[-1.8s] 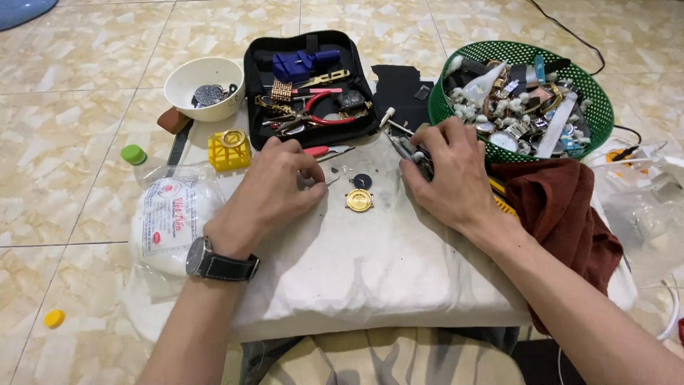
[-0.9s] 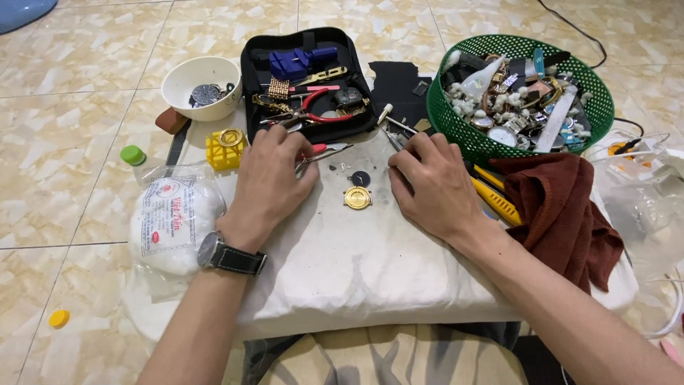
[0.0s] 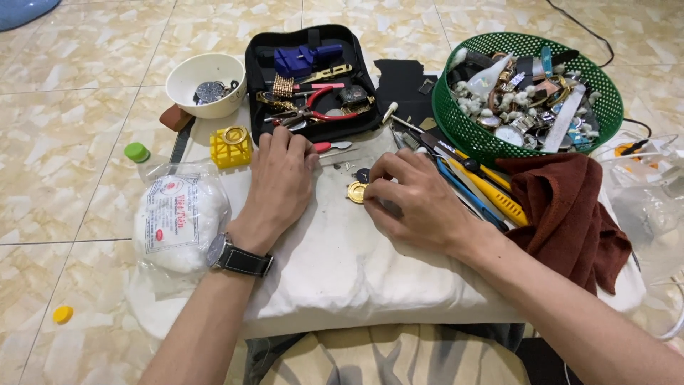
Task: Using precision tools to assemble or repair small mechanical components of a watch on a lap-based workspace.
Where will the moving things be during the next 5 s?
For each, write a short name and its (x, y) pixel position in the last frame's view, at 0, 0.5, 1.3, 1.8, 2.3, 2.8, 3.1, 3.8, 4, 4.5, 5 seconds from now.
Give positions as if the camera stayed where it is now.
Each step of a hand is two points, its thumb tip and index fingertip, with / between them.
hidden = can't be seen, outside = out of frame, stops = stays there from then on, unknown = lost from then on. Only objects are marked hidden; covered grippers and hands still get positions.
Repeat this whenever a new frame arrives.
gold watch case: (358, 192) (357, 190) (357, 190) (357, 190) (353, 189) (346, 195) (344, 195) (351, 198) stops
watch movement with black dial: (362, 174) (362, 174) (362, 174) (362, 174) (362, 174) (363, 173) (363, 176) (355, 171) (354, 173) (355, 171) (349, 169)
left hand: (313, 153)/(311, 159) (318, 157)/(316, 159) (320, 161)/(320, 160) (326, 162)/(324, 162) (357, 200)/(349, 178) (358, 209)/(343, 187) (357, 208)/(340, 178) (354, 188)/(344, 173) (356, 190)/(348, 176) (358, 184)/(351, 166) (352, 184)/(346, 162)
right hand: (368, 203)/(361, 197) (372, 188)/(368, 174) (371, 196)/(372, 191) (368, 196)/(371, 189) (372, 186)/(372, 179) (364, 183)/(363, 164) (363, 187)/(364, 168) (367, 171)/(360, 169) (364, 176)/(358, 171) (368, 176)/(362, 176) (362, 201)/(358, 196)

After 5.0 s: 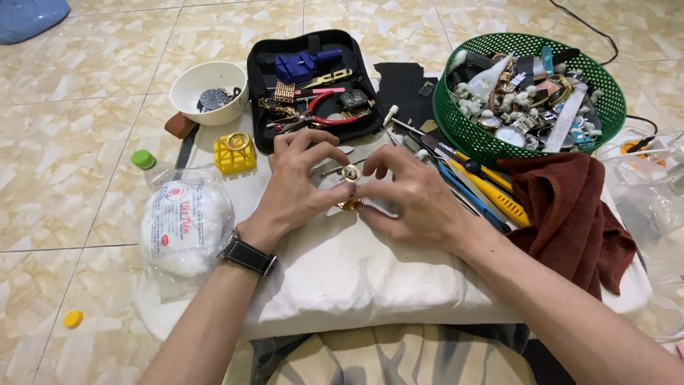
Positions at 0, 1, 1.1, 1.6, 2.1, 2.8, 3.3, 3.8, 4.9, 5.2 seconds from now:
watch movement with black dial: (349, 173) (357, 173) (356, 175) (356, 175) (363, 171) (355, 176) (335, 153) (333, 152) (318, 146) (292, 138)
left hand: (353, 188)/(347, 166) (357, 189)/(353, 167) (358, 190)/(353, 169) (358, 187)/(350, 173) (358, 187)/(359, 157) (358, 186)/(360, 157) (337, 161)/(329, 138) (338, 159)/(333, 143) (320, 149)/(318, 128) (291, 139)/(290, 125)
right hand: (363, 205)/(359, 200) (372, 176)/(371, 173) (371, 177)/(370, 172) (371, 175)/(367, 175) (373, 169)/(373, 173) (370, 176)/(367, 179) (362, 160)/(358, 156) (360, 165)/(362, 160) (415, 158)/(417, 155) (406, 163)/(410, 162)

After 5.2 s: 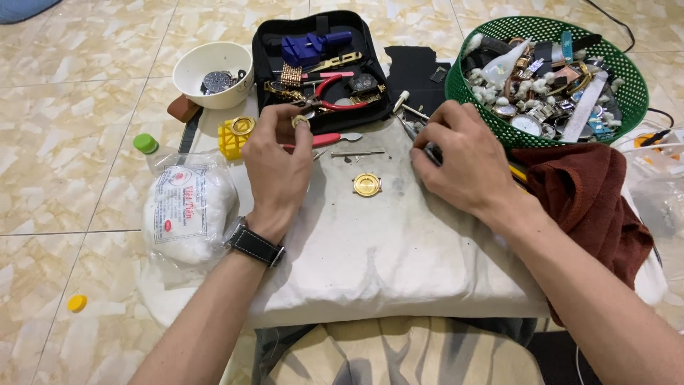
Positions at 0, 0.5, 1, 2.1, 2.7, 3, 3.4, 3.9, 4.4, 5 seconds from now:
watch movement with black dial: (300, 122) (309, 121) (322, 127) (328, 131) stops
blue-handled cutters: hidden hidden hidden (455, 155) (442, 148) (427, 128) (431, 132) stops
left hand: (300, 122)/(299, 108) (311, 123)/(308, 109) (324, 131)/(323, 120) (330, 134)/(329, 120) stops
right hand: (418, 150)/(422, 149) (451, 150)/(444, 145) (481, 159)/(475, 154) (450, 150)/(452, 147) (450, 167)/(459, 162) (438, 151)/(446, 150) (423, 164)/(444, 172) (432, 159)/(447, 165) (462, 143)/(469, 142) (434, 148)/(449, 138)

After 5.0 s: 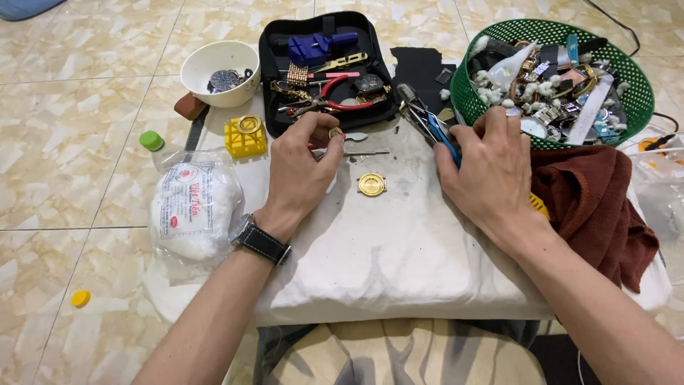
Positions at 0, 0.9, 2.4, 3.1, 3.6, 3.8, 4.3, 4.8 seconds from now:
watch movement with black dial: (336, 133) (333, 129) (357, 147) (362, 149) stops
left hand: (339, 135)/(338, 123) (332, 132)/(335, 117) (363, 165)/(358, 132) (367, 170)/(364, 134) (367, 171)/(367, 134) (366, 170)/(366, 131) (362, 166)/(368, 133) (364, 155)/(369, 140)
right hand: (441, 149)/(455, 139) (457, 119)/(451, 123) (399, 156)/(395, 145) (388, 163)/(393, 157) (386, 165)/(391, 156) (387, 166)/(391, 159) (392, 161)/(386, 155) (395, 160)/(391, 154)

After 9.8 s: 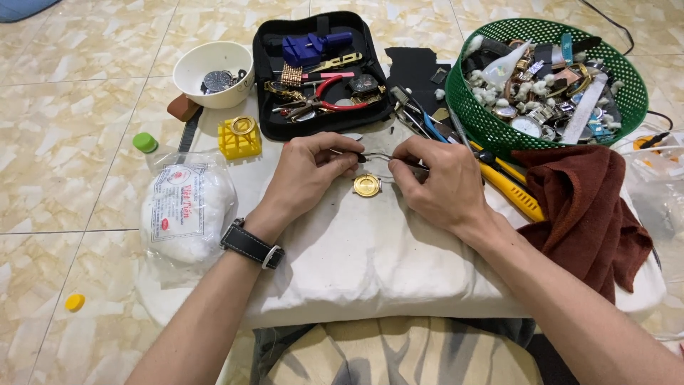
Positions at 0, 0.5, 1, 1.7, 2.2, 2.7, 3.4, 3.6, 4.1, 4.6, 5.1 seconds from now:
watch movement with black dial: (360, 158) (359, 154) (360, 155) (360, 156) (360, 156) (358, 155) (353, 149) (348, 147) (345, 147) (346, 148) hidden
curved metal tweezers: (392, 159) (392, 158) (392, 157) (392, 158) (393, 158) (392, 158) (388, 154) (380, 156) (378, 158) (380, 157) (393, 162)
left hand: (356, 161)/(367, 147) (353, 155)/(362, 142) (354, 155)/(362, 143) (352, 154)/(363, 144) (353, 156)/(362, 144) (351, 156)/(360, 144) (346, 149)/(354, 137) (342, 146)/(351, 134) (340, 146)/(345, 134) (339, 147)/(346, 134) (349, 161)/(354, 153)

